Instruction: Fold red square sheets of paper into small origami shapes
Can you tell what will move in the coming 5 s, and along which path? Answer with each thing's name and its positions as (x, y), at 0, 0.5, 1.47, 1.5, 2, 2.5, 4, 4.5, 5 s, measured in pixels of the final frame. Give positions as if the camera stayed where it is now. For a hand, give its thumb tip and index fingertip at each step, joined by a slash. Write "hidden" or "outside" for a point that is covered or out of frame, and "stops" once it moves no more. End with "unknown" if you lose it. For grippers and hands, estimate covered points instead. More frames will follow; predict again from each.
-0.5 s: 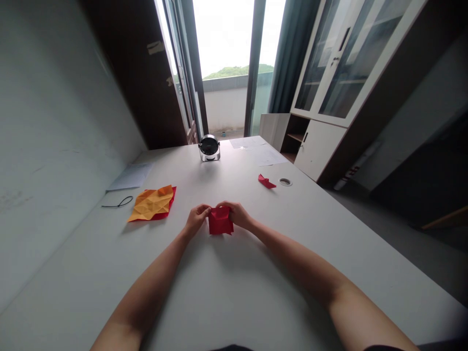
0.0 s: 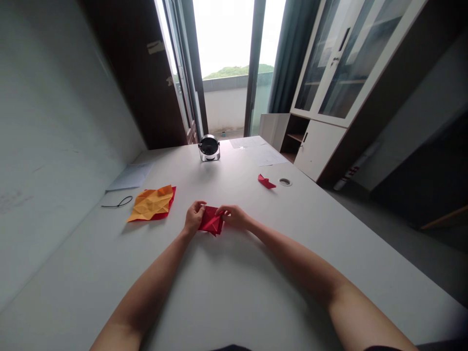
red origami paper: (212, 220) (215, 221) (220, 218) (220, 218) (220, 219) (220, 221) (220, 217) (219, 227) (217, 219)
left hand: (206, 206)/(207, 204) (211, 210)/(211, 202) (216, 214)/(218, 212) (216, 214)/(218, 212) (216, 215)/(218, 214) (217, 215)/(219, 217) (208, 206)/(211, 208) (215, 212)/(215, 217) (209, 207)/(209, 213)
right hand: (222, 217)/(217, 216) (221, 214)/(222, 216) (222, 209)/(225, 213) (223, 209)/(226, 212) (222, 210)/(222, 211) (220, 210)/(226, 215) (224, 204)/(230, 211) (220, 214)/(229, 219) (224, 205)/(232, 212)

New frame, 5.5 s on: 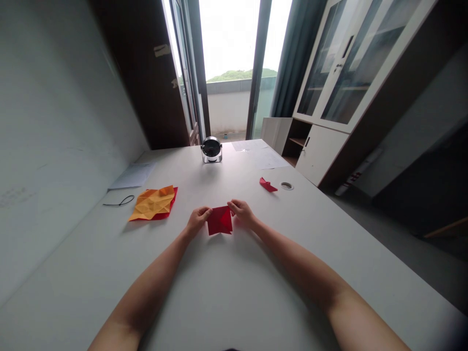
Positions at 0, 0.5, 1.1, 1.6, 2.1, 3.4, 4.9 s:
red origami paper: (220, 219) (216, 205) (221, 211) (221, 209) (221, 212) (217, 223) (219, 222)
left hand: (212, 210)/(214, 214) (205, 205)/(207, 207) (212, 211)/(214, 210) (212, 210)/(215, 210) (215, 215)/(216, 208) (218, 216)/(219, 216) (218, 218)/(219, 220)
right hand: (228, 203)/(232, 211) (223, 213)/(219, 206) (225, 209)/(221, 210) (223, 211)/(223, 212) (224, 209)/(224, 203) (221, 216)/(221, 218) (226, 205)/(229, 220)

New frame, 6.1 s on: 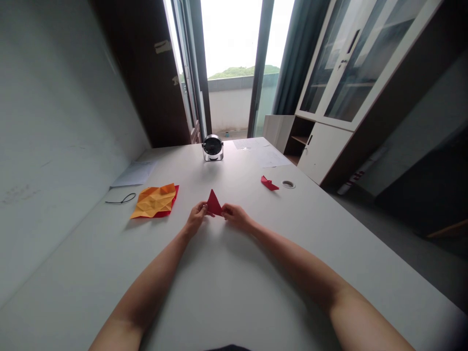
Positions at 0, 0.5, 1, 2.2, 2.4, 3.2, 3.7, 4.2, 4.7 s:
red origami paper: (214, 204) (218, 207) (222, 212) (216, 218) (216, 217) (221, 220) (221, 220) (221, 217) (223, 215)
left hand: (210, 205)/(213, 206) (214, 210)/(215, 209) (216, 212)/(219, 213) (212, 209)/(213, 209) (211, 208)/(212, 207) (217, 214)/(217, 216) stops

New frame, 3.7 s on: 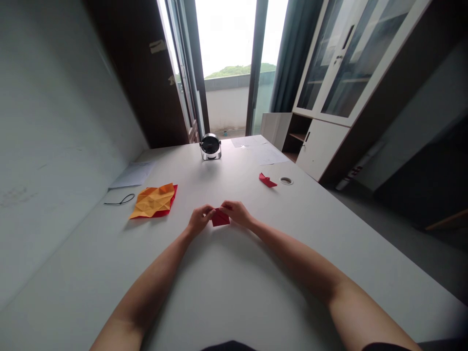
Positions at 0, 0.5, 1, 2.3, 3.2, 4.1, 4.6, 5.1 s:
left hand: (215, 211)/(215, 214) (214, 210)/(214, 214) (214, 209)/(213, 214) (209, 205)/(211, 207) stops

